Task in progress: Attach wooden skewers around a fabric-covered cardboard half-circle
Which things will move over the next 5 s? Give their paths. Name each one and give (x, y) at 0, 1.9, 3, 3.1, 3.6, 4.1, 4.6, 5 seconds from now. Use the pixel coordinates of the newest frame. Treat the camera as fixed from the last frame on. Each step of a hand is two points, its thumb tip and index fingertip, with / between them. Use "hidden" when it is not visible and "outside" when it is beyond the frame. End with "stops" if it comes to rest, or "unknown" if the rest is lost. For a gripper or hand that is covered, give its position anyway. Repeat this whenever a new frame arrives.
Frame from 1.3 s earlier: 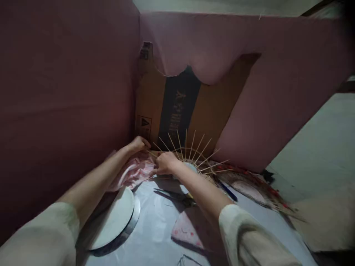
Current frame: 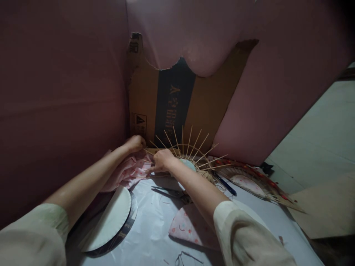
wooden skewer: hidden (152, 150) (239, 250) outside outside (252, 264) outside (246, 261)
pink dotted fabric-covered half-circle: (191, 227) (191, 227) (191, 227) (191, 227) (191, 227) (196, 219) (210, 228) (200, 223)
left hand: (148, 144)/(148, 142) (139, 133)/(138, 132) (219, 239)/(225, 247) (220, 237)/(222, 240) (189, 211)/(181, 199) (197, 221)/(190, 221) (207, 248)/(198, 227) (196, 237)/(201, 221)
right hand: (144, 174)/(157, 163) (171, 157)/(177, 157) outside/(248, 244) outside/(252, 259) (260, 244)/(254, 239) outside/(223, 259) outside/(247, 247) (236, 254)/(225, 242)

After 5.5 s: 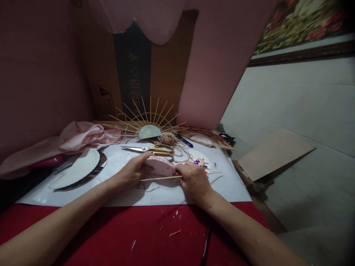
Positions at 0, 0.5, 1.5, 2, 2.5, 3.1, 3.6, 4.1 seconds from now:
wooden skewer: (181, 177) (185, 171) (190, 178) (191, 183) (192, 182) (196, 177) (196, 176) (196, 173)
pink dotted fabric-covered half-circle: (159, 166) (160, 163) (166, 166) (166, 167) (167, 167) (166, 163) stops
left hand: (154, 169)/(157, 163) (153, 168)/(155, 166) (153, 167)/(159, 162) (152, 167)/(160, 163) (152, 168)/(160, 163) (155, 172)/(157, 155) (156, 172)/(157, 162) (155, 172)/(157, 164)
right hand: (179, 172)/(176, 173) (177, 170)/(173, 168) (181, 174)/(177, 163) (181, 176)/(177, 166) (180, 177)/(179, 165) (182, 172)/(180, 169) stops

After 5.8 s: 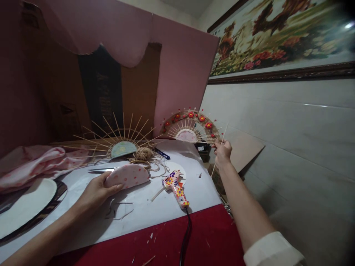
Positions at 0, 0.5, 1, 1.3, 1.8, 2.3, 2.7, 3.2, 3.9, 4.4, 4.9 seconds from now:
wooden skewer: (219, 151) (245, 144) (217, 159) (184, 215) (172, 194) (177, 196) (184, 197) (190, 191) (198, 171) (204, 168) (193, 167)
twine fan with red flowers: (189, 126) (202, 119) (148, 112) (80, 136) (78, 151) (93, 149) (98, 147) (91, 135) (91, 167) (105, 158) (114, 163)
left hand: (125, 183)/(121, 177) (121, 182)/(117, 174) (140, 176)/(145, 160) (124, 167)/(128, 165) (117, 181)/(118, 178) (121, 176)/(121, 179) (127, 175)/(130, 175) (120, 170)/(116, 167) (120, 191)/(125, 182) (120, 185)/(125, 183) (125, 195)/(131, 193)
right hand: (215, 139)/(219, 140) (239, 132)/(244, 135) (205, 138)/(209, 139) (175, 163)/(174, 164) (155, 173)/(159, 185) (161, 167)/(164, 179) (170, 168)/(172, 181) (179, 157)/(180, 164) (205, 150)/(193, 157) (190, 162)/(190, 156) (177, 175)/(179, 169)

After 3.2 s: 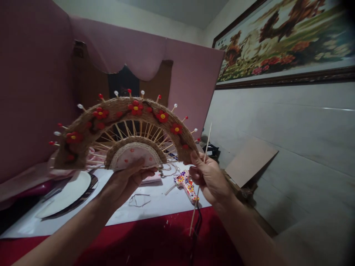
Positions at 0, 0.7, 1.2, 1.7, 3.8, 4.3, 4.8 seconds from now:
wooden skewer: (201, 180) (207, 166) (213, 165) (203, 164) (218, 126) (191, 150) (188, 158)
twine fan with red flowers: (131, 134) (129, 159) (136, 153) (142, 158) (184, 137) stops
left hand: (146, 162)/(144, 159) (145, 179)/(149, 172) (144, 175)/(148, 174) (149, 182)/(152, 182) (123, 161)/(124, 166) (142, 167)/(148, 175) (156, 183)/(153, 192)
right hand: (192, 152)/(192, 160) (213, 149)/(202, 155) (200, 159)/(200, 155) (189, 170)/(190, 166) (210, 120)/(198, 125) (190, 143)/(178, 158) (171, 166)/(166, 175)

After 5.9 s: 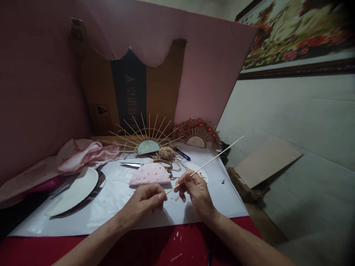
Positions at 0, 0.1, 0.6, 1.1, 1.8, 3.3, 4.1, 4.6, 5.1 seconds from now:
wooden skewer: (204, 166) (205, 166) (204, 167) (204, 167) (186, 168) (178, 194) stops
pink dotted fabric-covered half-circle: (150, 174) (150, 174) (150, 174) (150, 174) (153, 173) (126, 167) (124, 177) stops
pink dotted fabric-covered half-circle: hidden hidden hidden hidden hidden (151, 177) (165, 166) (158, 175) (150, 170)
left hand: (167, 193)/(165, 201) (167, 193)/(165, 201) (167, 194)/(165, 202) (167, 195)/(167, 203) (153, 180)/(151, 162) (134, 168)/(122, 160) (146, 165)/(155, 171) (159, 178)/(164, 178) (150, 171)/(155, 168)
right hand: (186, 174)/(181, 183) (186, 173)/(181, 183) (186, 173)/(181, 183) (187, 175)/(181, 184) (175, 176)/(178, 185) (164, 170)/(165, 166) (180, 167)/(183, 160) (175, 172)/(178, 165) (175, 175)/(168, 171)

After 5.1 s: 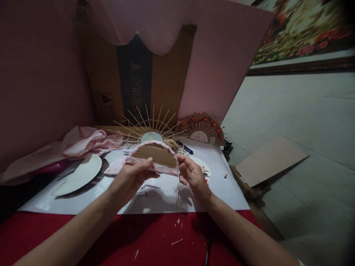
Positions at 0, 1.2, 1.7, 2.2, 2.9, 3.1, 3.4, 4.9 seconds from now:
pink dotted fabric-covered half-circle: (117, 167) (121, 171) (120, 169) (112, 162) (108, 166) stops
pink dotted fabric-covered half-circle: (154, 157) (201, 138) (216, 134) (180, 155) (173, 158) (169, 157) (161, 157) (162, 166)
left hand: (153, 158)/(158, 156) (152, 170)/(157, 168) (146, 171)/(145, 158) (131, 156)/(119, 149) (177, 163)/(179, 160) (172, 162)/(175, 160) (163, 164)/(165, 163) (171, 171)/(171, 178)
right hand: (178, 164)/(172, 160) (209, 146)/(208, 139) (221, 143)/(222, 139) (190, 160)/(186, 150) (184, 163)/(183, 157) (187, 159)/(179, 158) (189, 156)/(178, 164) (182, 162)/(183, 176)

